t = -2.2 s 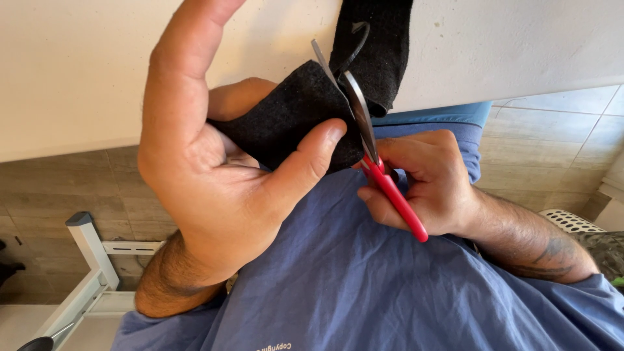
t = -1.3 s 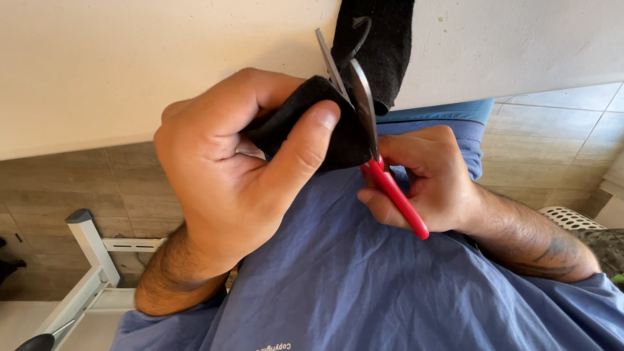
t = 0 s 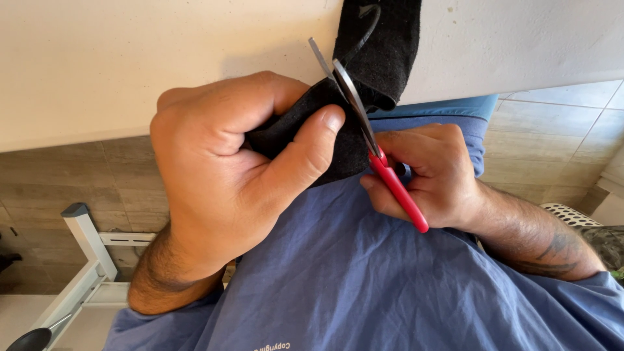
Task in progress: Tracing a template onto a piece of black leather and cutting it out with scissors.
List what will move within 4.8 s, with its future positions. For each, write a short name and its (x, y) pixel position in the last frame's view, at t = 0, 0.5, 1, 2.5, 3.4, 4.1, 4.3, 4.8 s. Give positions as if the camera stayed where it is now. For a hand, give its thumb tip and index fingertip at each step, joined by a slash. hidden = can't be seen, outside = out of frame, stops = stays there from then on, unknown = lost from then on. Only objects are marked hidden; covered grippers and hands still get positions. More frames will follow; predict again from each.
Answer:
red-handled scissors: (376, 158) (387, 154) (408, 152) (463, 127) (483, 100) (478, 129) (431, 146) (409, 166)
small black leather piece: (310, 132) (303, 129) (325, 189) (349, 158) (345, 123) (359, 142) (371, 157) (360, 171)
left hand: (334, 105)/(312, 133) (325, 101)/(304, 131) (334, 220)/(339, 236) (358, 139)/(340, 129) (364, 158)/(303, 127) (385, 152)/(372, 108) (394, 134)/(384, 121) (386, 151)/(380, 141)
right hand: (363, 178)/(370, 162) (374, 190)/(370, 158) (385, 188)/(374, 159) (403, 180)/(400, 128) (401, 156)/(411, 125) (400, 176)/(412, 130) (387, 197)/(378, 185) (396, 195)/(406, 185)

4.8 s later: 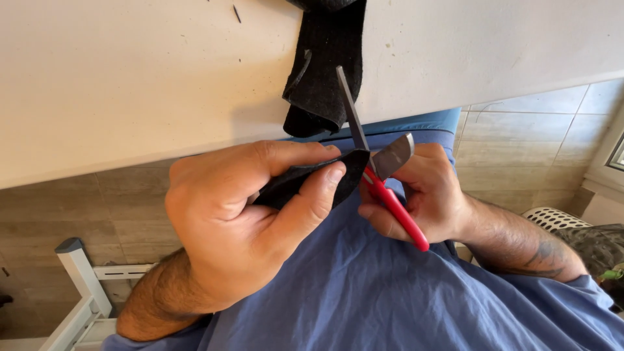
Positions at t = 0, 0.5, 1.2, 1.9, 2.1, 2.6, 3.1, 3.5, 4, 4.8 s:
red-handled scissors: (372, 176) (370, 176) (368, 177) (371, 176) (376, 174) (400, 157) (398, 151) (415, 134) (431, 130) (359, 189)
small black leather piece: (314, 180) (313, 180) (311, 181) (310, 180) (300, 180) (294, 142) (285, 139) (305, 153) (295, 149) (279, 146)
left hand: (334, 162)/(328, 154) (335, 163)/(329, 155) (331, 163)/(330, 156) (333, 163)/(329, 157) (321, 160)/(314, 157) (268, 107)/(287, 89) (241, 107)/(262, 83) (252, 128)/(272, 102) (339, 173)/(207, 85) (326, 162)/(170, 62)
right hand: (363, 203)/(371, 193) (359, 203)/(374, 188) (359, 205)/(373, 191) (361, 197)/(379, 190) (365, 191)/(364, 180) (377, 187)/(370, 166) (371, 189)/(361, 163) (360, 185)/(354, 145) (363, 179)/(371, 119) (348, 225)/(356, 208)

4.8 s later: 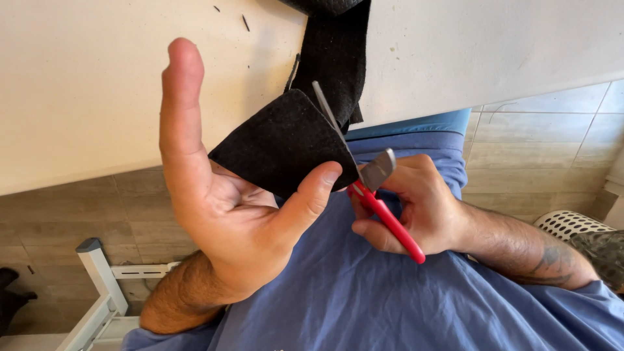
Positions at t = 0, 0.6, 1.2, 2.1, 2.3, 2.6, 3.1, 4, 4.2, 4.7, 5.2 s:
red-handled scissors: (363, 189) (361, 187) (362, 186) (363, 187) (363, 187) (363, 187) (361, 185) (362, 184) (363, 184) (360, 183) (362, 176)
small black leather piece: (283, 146) (284, 145) (281, 143) (281, 144) (281, 143) (279, 144) (279, 141) (286, 148) (288, 149) (287, 149) (296, 154)
left hand: (329, 162)/(181, 69) (331, 156)/(190, 71) (329, 154)/(199, 70) (325, 152)/(208, 64) (326, 153)/(209, 65) (324, 153)/(205, 68) (319, 144)/(206, 64) (321, 146)/(239, 72) (322, 147)/(240, 73) (315, 135)/(236, 69) (323, 138)/(261, 72)
right hand: (352, 224)/(361, 208) (349, 212)/(362, 196) (349, 212)/(365, 197) (353, 205)/(350, 187) (353, 206)/(349, 188) (353, 205)/(348, 187) (351, 205)/(349, 189) (350, 201)/(360, 189) (350, 201)/(365, 196) (347, 202)/(365, 198) (347, 187)/(368, 191)

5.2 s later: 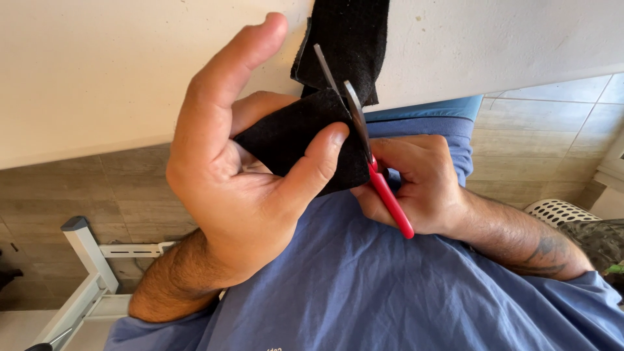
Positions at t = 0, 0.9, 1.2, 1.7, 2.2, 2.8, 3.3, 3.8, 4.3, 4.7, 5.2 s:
red-handled scissors: (371, 164) (368, 162) (368, 161) (367, 167) (370, 167) (401, 153) (384, 170) (370, 188) (368, 184) (367, 183) (403, 161)
small black leather piece: (304, 139) (294, 135) (290, 133) (306, 143) (311, 148) (305, 148) (321, 172) (313, 211) (310, 209) (309, 208) (306, 198)
left hand: (335, 122)/(265, 37) (332, 119)/(260, 32) (322, 120)/(260, 41) (329, 123)/(319, 99) (334, 129)/(325, 106) (331, 126)/(316, 100) (339, 138)/(340, 132) (352, 182)/(348, 188) (343, 175)/(337, 181) (334, 178)/(325, 183) (335, 157)/(326, 172)
right hand: (355, 176)/(377, 181) (354, 184)/(374, 184) (355, 193)/(370, 181) (351, 193)/(374, 181) (355, 180)/(375, 183) (379, 179)/(375, 154) (377, 184)/(392, 189) (364, 208)/(352, 181) (367, 201)/(354, 178) (369, 199)/(358, 175) (381, 197)/(376, 161)

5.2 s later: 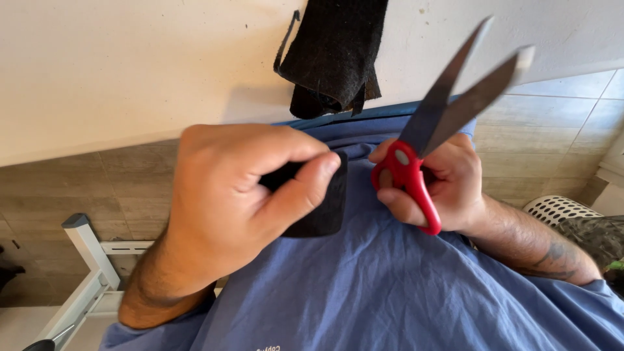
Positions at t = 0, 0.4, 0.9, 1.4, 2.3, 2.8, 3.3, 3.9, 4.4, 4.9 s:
red-handled scissors: (405, 158) (440, 160) (477, 138) (379, 177) (376, 175) (375, 173) (376, 174) (415, 159) (505, 172) (551, 172)
small black leather piece: (307, 197) (324, 154) (314, 157) (300, 161) (305, 166) (303, 166) (301, 168) (308, 165) (373, 193) (377, 170)
left hand: (337, 155)/(327, 170) (300, 132)/(306, 122) (332, 149)/(303, 140) (321, 150)/(292, 136) (332, 151)/(305, 142) (328, 150)/(305, 144) (325, 151)/(302, 145) (323, 148)/(314, 144) (378, 238)/(379, 251) (346, 187)/(317, 112)
right hand: (382, 195)/(377, 159) (378, 209)/(385, 145) (400, 176)/(408, 122) (362, 203)/(377, 196) (374, 203)/(360, 169) (376, 198)/(362, 172) (375, 196)/(366, 173) (400, 189)/(383, 163) (422, 214)/(431, 149) (444, 189)/(484, 137)

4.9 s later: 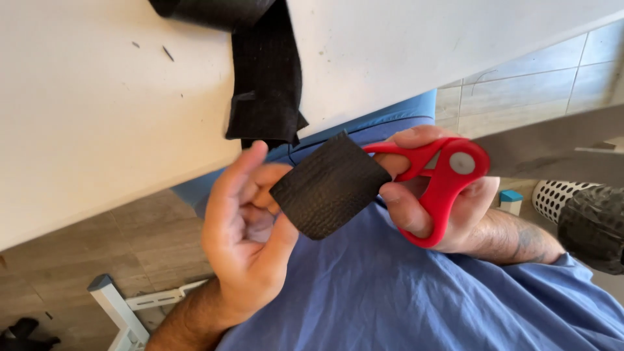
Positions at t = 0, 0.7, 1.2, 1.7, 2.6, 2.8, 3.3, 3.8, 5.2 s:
red-handled scissors: (463, 162) outside outside (582, 98) (471, 114) (448, 118) (480, 140) outside outside
small black leather piece: (330, 186) (405, 35) (405, 35) (403, 42) (394, 91) (94, 48) (100, 34) (112, 35) (6, 24)
black leather offcut strip: (265, 59) (265, 59) (265, 59) (265, 59) (265, 59) (265, 59) (265, 59) (265, 59) outside
left hand: (294, 207)/(256, 149) (350, 22)/outside (306, 150)/(293, 139) (374, 35)/outside (348, 97)/(345, 72) (87, 74)/(40, 29) (88, 55)/outside (159, 60)/(123, 29) (182, 8)/outside
right hand: (382, 193)/(403, 142) (593, 134)/(615, 90) (578, 103)/(580, 67) (513, 116)/(535, 79) (429, 141)/(439, 113) (413, 142)/(419, 115) (441, 136)/(475, 109) outside outside

